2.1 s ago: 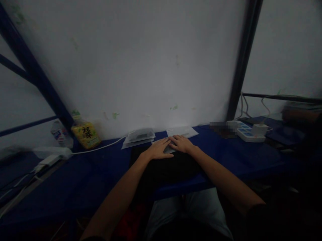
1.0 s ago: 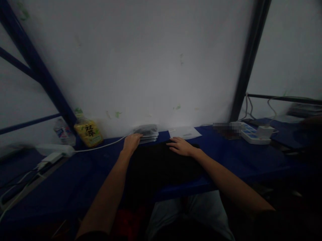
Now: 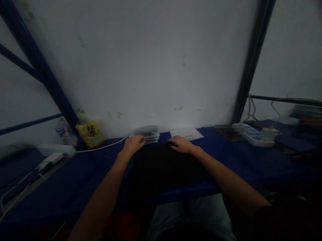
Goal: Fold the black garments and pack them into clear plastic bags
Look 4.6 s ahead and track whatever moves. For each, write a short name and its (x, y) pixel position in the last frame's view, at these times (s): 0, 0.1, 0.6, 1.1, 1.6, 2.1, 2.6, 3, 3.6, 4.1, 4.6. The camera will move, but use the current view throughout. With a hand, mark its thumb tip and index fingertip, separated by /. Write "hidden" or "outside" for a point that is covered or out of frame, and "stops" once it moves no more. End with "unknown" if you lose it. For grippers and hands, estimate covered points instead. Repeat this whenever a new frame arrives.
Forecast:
black garment: (165, 165) (165, 164) (165, 164) (161, 171) (157, 172) (158, 165) (166, 168) (162, 169) (166, 168) (161, 170) (153, 177)
left hand: (145, 143)/(144, 142) (143, 148)/(141, 147) (139, 147)/(141, 144) (140, 185)/(143, 183) (142, 176)/(145, 172) (137, 146)/(138, 143) (146, 183)/(152, 175) (143, 177)/(147, 174) (143, 182)/(147, 170) (144, 184)/(148, 173) (142, 182)/(146, 172)
right hand: (171, 147)/(168, 141) (171, 146)/(168, 141) (175, 139)/(172, 138) (186, 167)/(183, 168) (180, 156)/(173, 149) (184, 152)/(178, 143) (201, 149)/(200, 146) (187, 162)/(181, 162) (203, 152)/(204, 152) (194, 145)/(195, 147) (169, 164)/(169, 167)

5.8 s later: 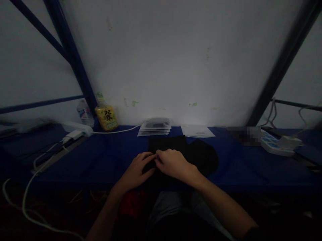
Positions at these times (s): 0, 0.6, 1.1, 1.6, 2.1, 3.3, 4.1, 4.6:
black garment: (164, 170) (165, 164) (176, 143) (212, 118) (209, 119) (181, 126) (187, 136) (187, 137)
clear plastic bag: (197, 131) (197, 131) (197, 131) (193, 129) (193, 129) (178, 143) (174, 141) (172, 141)
left hand: (154, 169)/(158, 156) (155, 171)/(157, 160) (160, 155)/(160, 151) (190, 136)/(195, 136) (192, 132)/(194, 132) (193, 151)/(194, 151) (186, 152)/(194, 148) (184, 151)/(191, 147)
right hand: (159, 159)/(158, 157) (175, 161)/(163, 159) (185, 137)/(179, 132) (215, 120)/(214, 121) (213, 120)/(213, 122) (192, 130)/(189, 127) (194, 145)/(190, 138) (194, 144)/(190, 141)

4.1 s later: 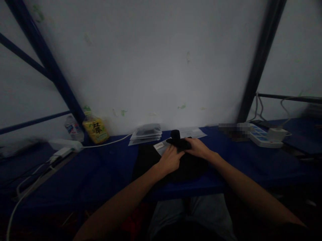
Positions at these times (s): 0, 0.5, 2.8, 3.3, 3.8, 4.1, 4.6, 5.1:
black garment: (178, 141) (178, 142) hidden (173, 146) (172, 147) (172, 143) (173, 141) (174, 138)
clear plastic bag: (166, 147) (164, 148) (172, 143) (172, 144) (172, 146) (173, 141) (168, 138) (169, 137)
left hand: (178, 158)/(186, 152) (176, 157)/(183, 151) (171, 157)/(189, 149) (172, 156)/(191, 152) (171, 154)/(181, 141) (170, 148)/(172, 146) (167, 141)/(167, 141) (167, 142)/(167, 143)

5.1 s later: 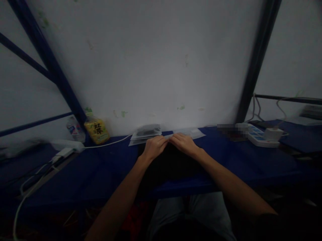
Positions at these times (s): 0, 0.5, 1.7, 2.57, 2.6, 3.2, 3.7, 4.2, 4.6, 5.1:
black garment: (173, 139) (174, 136) (171, 150) (176, 141) (173, 139) hidden hidden hidden hidden hidden
clear plastic bag: (169, 137) (174, 136) (170, 149) (176, 141) (172, 138) (148, 127) stops
black garment: (170, 165) (170, 165) (170, 165) (170, 165) (170, 165) (170, 165) (175, 162) (168, 166) (163, 162) (161, 164)
left hand: (167, 142)/(167, 143) (162, 137)/(162, 138) (176, 156)/(174, 143) (168, 142)/(173, 138) (166, 138)/(170, 135) (144, 129)/(147, 127) (151, 147)/(154, 142) (148, 152)/(147, 147) (146, 144)/(145, 143) (140, 188)/(142, 184)
right hand: (171, 142)/(170, 141) (186, 132)/(185, 131) (175, 149)/(172, 143) (189, 129)/(183, 131) (189, 129)/(184, 131) (179, 144)/(178, 144) (180, 143)/(184, 143) (175, 149)/(179, 144) (173, 139)/(173, 138) (187, 168)/(186, 165)

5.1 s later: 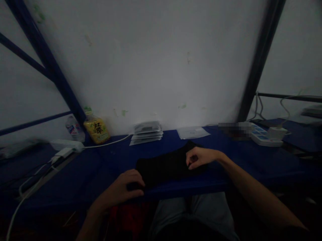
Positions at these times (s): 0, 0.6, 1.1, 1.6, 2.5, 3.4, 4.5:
black garment: (166, 165) (167, 168) (165, 173) (173, 169) (187, 160) (185, 158) (202, 117)
clear plastic bag: (193, 133) (193, 133) (193, 133) (193, 133) (193, 133) (193, 133) (189, 140)
left hand: (142, 189)/(144, 185) (142, 193)/(144, 180) (159, 195)/(159, 182) (165, 196)/(167, 182) (187, 166)/(193, 165) (181, 151)/(183, 148) (185, 146)/(184, 146)
right hand: (190, 168)/(188, 165) (204, 149)/(205, 150) (178, 163)/(179, 162) (196, 154)/(199, 152) (188, 150)/(189, 148) (195, 161)/(183, 158) (208, 121)/(209, 117)

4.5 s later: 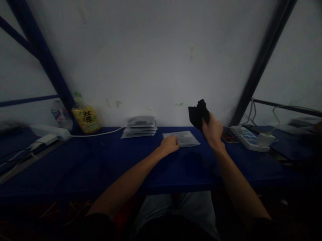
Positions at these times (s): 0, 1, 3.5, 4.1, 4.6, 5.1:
black garment: (198, 114) (179, 145) hidden hidden (175, 141) (173, 134)
clear plastic bag: (182, 139) hidden (176, 139) (176, 139) (177, 138) (173, 133)
right hand: (202, 121)/(204, 117) (191, 153)/(180, 150) unknown

